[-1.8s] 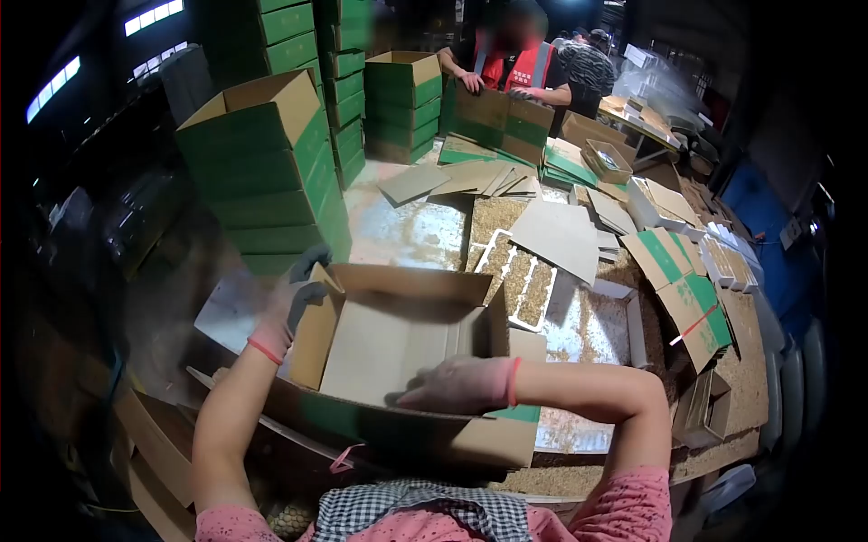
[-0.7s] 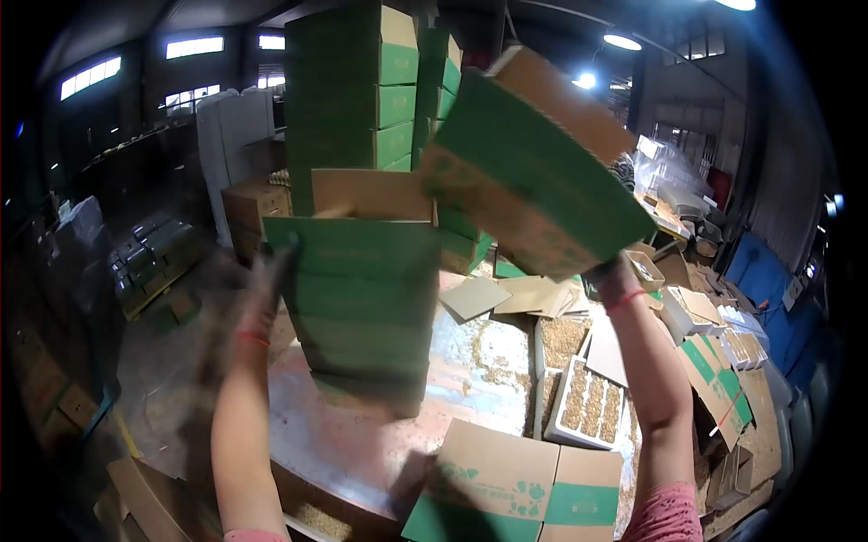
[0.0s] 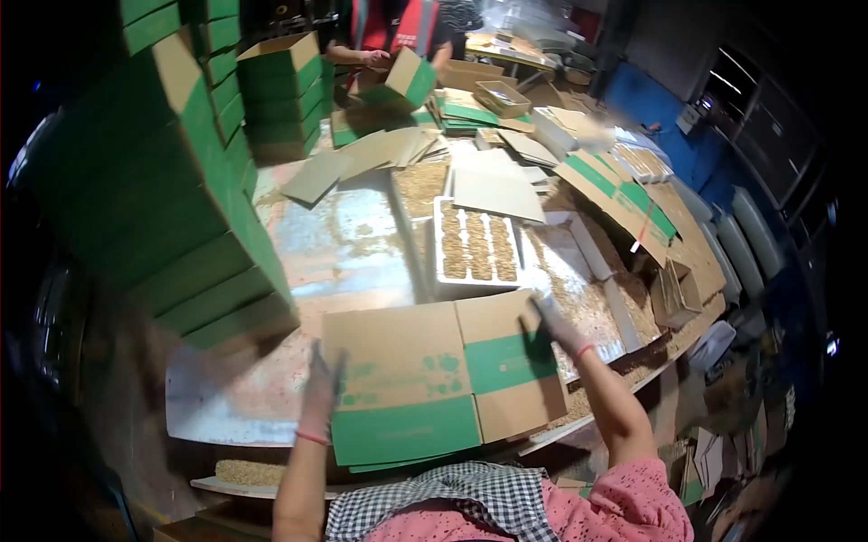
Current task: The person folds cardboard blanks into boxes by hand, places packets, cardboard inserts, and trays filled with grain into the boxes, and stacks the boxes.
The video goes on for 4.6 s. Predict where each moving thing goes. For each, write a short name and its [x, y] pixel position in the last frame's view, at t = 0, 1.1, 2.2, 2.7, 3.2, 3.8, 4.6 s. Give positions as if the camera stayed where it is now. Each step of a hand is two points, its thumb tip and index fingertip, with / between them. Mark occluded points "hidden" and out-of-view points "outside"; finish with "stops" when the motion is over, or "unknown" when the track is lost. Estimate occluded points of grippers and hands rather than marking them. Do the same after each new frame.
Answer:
green and brown cardboard box: [441, 377] [538, 371] [477, 405] [457, 377] [455, 364] [463, 349] [476, 382]
white foam tray of grain: [477, 244] [477, 244] [477, 244] [477, 244] [484, 238] [550, 189] [503, 258]
left hand: [339, 360]/[307, 337] [600, 374]/[619, 327] [411, 404]/[377, 348] [386, 391]/[381, 330] [399, 366]/[385, 318] [364, 325]/[368, 297] [404, 334]/[395, 274]
right hand: [534, 302]/[553, 285] [567, 306]/[562, 274] [474, 476]/[444, 462] [493, 296]/[478, 285] [480, 289]/[466, 279] [623, 226]/[611, 208] [609, 238]/[583, 225]

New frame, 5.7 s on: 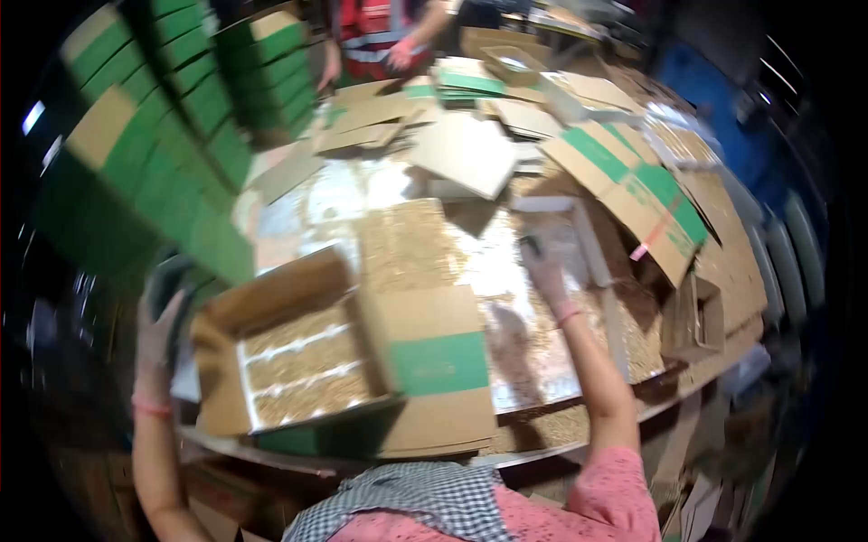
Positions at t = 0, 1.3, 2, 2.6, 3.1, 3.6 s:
small colourful packet: hidden [499, 226] [308, 244] [299, 290] [279, 386] hidden
grey cardboard insert: [464, 156] [464, 156] [464, 156] [464, 156] [451, 148] [200, 169]
left hand: [182, 291]/[185, 263] [466, 206]/[465, 142] [276, 268]/[275, 258] [272, 305]/[272, 288] [233, 395]/[213, 348] [210, 351]/[218, 322]
right hand: [524, 247]/[525, 233] [530, 231]/[528, 221] [458, 289]/[443, 284] [503, 284]/[502, 274] [466, 185]/[464, 171] [329, 269]/[300, 251]

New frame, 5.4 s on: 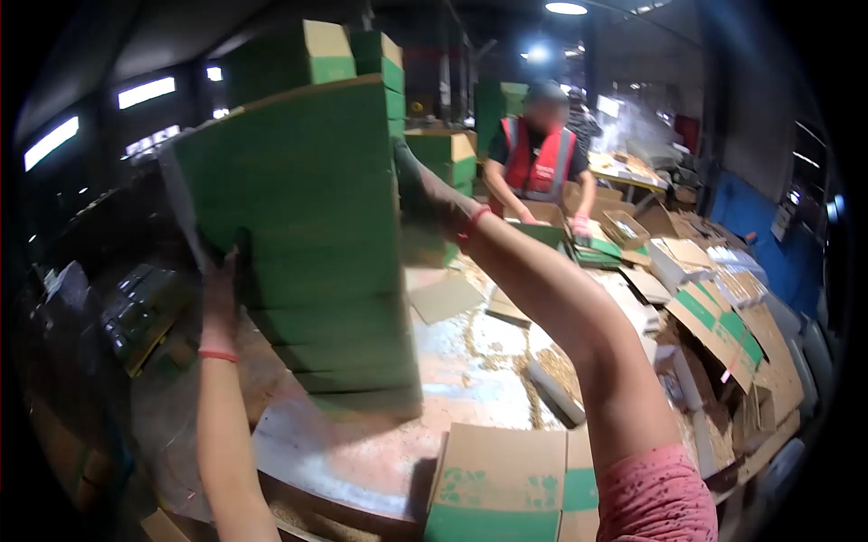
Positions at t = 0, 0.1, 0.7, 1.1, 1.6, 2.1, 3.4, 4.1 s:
green and brown cardboard box: [515, 488] [515, 488] [564, 428] [533, 467] [569, 450] [590, 484] [486, 485] [505, 476]
white foam tray of grain: [559, 379] [559, 379] [559, 379] [559, 379] [559, 379] [559, 379] [560, 390] [610, 387]
left hand: [238, 250]/[209, 224] [248, 282]/[205, 260] [508, 470]/[466, 453] [554, 463]/[536, 433] [623, 444]/[622, 391] [675, 497]/[685, 446] [491, 450]/[492, 423] [497, 457]/[490, 438]
right hand: [413, 177]/[379, 176] [462, 231]/[449, 211] [691, 399]/[695, 372] [672, 471]/[682, 446] [634, 469]/[631, 460] [669, 412]/[668, 387] [591, 394]/[585, 397] [650, 375]/[638, 374]

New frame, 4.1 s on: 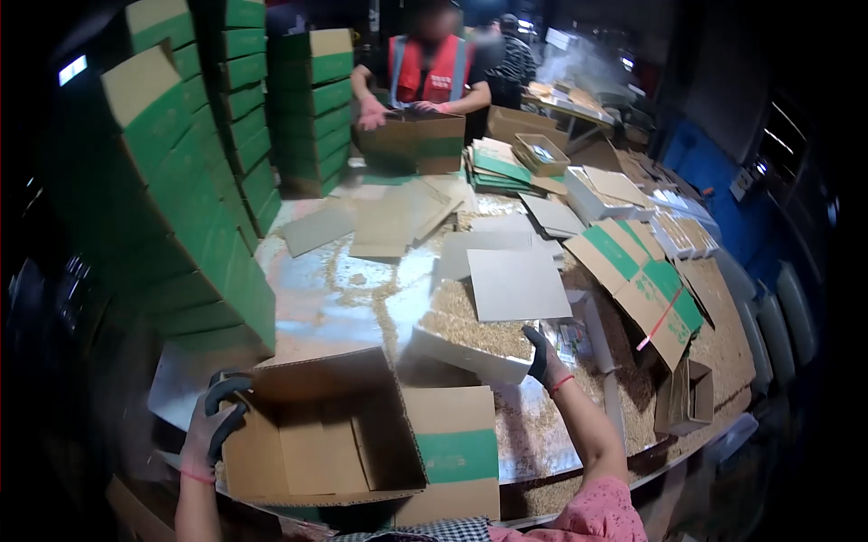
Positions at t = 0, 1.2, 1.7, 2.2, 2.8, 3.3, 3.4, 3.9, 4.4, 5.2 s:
green and brown cardboard box: [323, 431] [333, 423] [493, 414] [386, 421] [341, 419] [341, 419] [341, 419] [319, 417] outside hidden
white foam tray of grain: [477, 336] [374, 468] [479, 422] hidden hidden hidden hidden hidden hidden hidden
grey cardboard insert: [518, 285] [518, 285] [507, 291] [346, 399] [347, 431] [347, 431] [347, 431] [327, 429] hidden hidden
small colourful packet: hidden hidden [619, 335] [566, 345] [499, 357] [296, 447] [296, 447] hidden hidden hidden
left hand: [243, 411]/[246, 389] [232, 365]/[231, 329] [476, 309]/[530, 263] [374, 478]/[374, 460] [424, 404]/[421, 388] [290, 442]/[286, 394] [242, 440]/[227, 397] [294, 450]/[259, 399] [41, 172]/[43, 162] [269, 406]/[263, 385]
right hand: [531, 329]/[519, 324] [400, 406]/[393, 372] [540, 359]/[547, 340] [572, 342]/[574, 341] [558, 370]/[540, 369] [523, 357]/[541, 321] [502, 375]/[507, 343] [391, 413]/[394, 388] outside [484, 364]/[507, 349]

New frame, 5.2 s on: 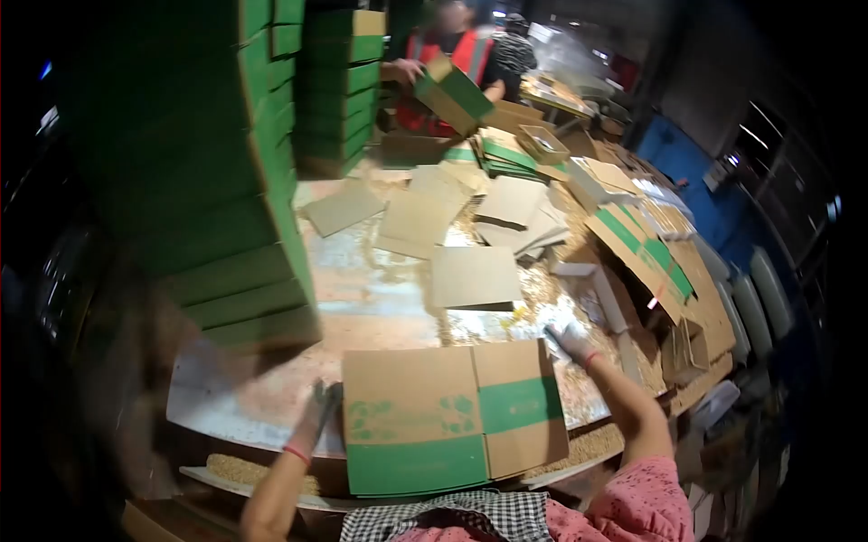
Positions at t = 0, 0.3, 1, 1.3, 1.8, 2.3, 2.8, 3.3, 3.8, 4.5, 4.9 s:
green and brown cardboard box: [452, 413] [544, 409] [702, 345] [722, 346] [677, 379] [656, 370] [595, 386] [586, 384] [593, 384] [662, 423] [621, 385]
white foam tray of grain: hidden hidden hidden hidden hidden hidden [627, 364] [625, 375] [631, 368] [648, 349] [525, 390]
left hand: [345, 390]/[326, 370] [436, 406]/[417, 392] [601, 339]/[584, 320] [680, 383]/[700, 350] [651, 386]/[654, 333] [550, 373]/[542, 338] [554, 375]/[534, 346] [551, 381]/[535, 350] [562, 371]/[541, 349] [636, 343]/[648, 310] [579, 369]/[576, 333]
right hand: [543, 323]/[553, 311] [602, 342]/[599, 328] [695, 363]/[693, 352] [648, 353]/[647, 341] [656, 344]/[654, 320] [623, 425]/[617, 409] [664, 386]/[661, 387] [682, 363]/[699, 369] [668, 377]/[667, 383] [721, 334]/[701, 326] [599, 358]/[597, 347]

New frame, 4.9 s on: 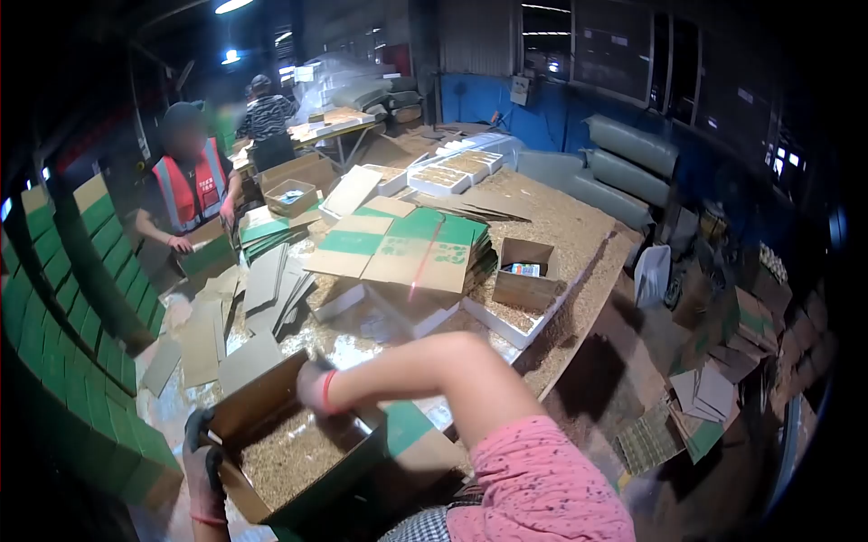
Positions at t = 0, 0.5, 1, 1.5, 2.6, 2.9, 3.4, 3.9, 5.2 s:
strapped bundle of flat box blanks: [400, 248] [404, 224] stops
grey cardboard insert: [248, 362] [248, 362] [248, 362] [248, 362] [223, 357] [217, 339] [208, 325] [278, 461] hidden
small colourful packet: [337, 380] [337, 380] [337, 380] [337, 380] [318, 344] [227, 358] [279, 454] hidden hidden
left hand: [215, 453]/[211, 421] [213, 446]/[205, 428] [215, 444]/[209, 429] [209, 439]/[206, 428] [213, 351]/[202, 344] [200, 347]/[200, 346] [194, 388]/[190, 371] [202, 468]/[188, 445] unknown
right hand: [319, 409]/[318, 397] [396, 261]/[380, 247] [290, 290]/[282, 281] [291, 300]/[281, 282] [328, 344]/[328, 342] [273, 359]/[256, 357] [246, 285]/[240, 240] [301, 406]/[275, 389] unknown

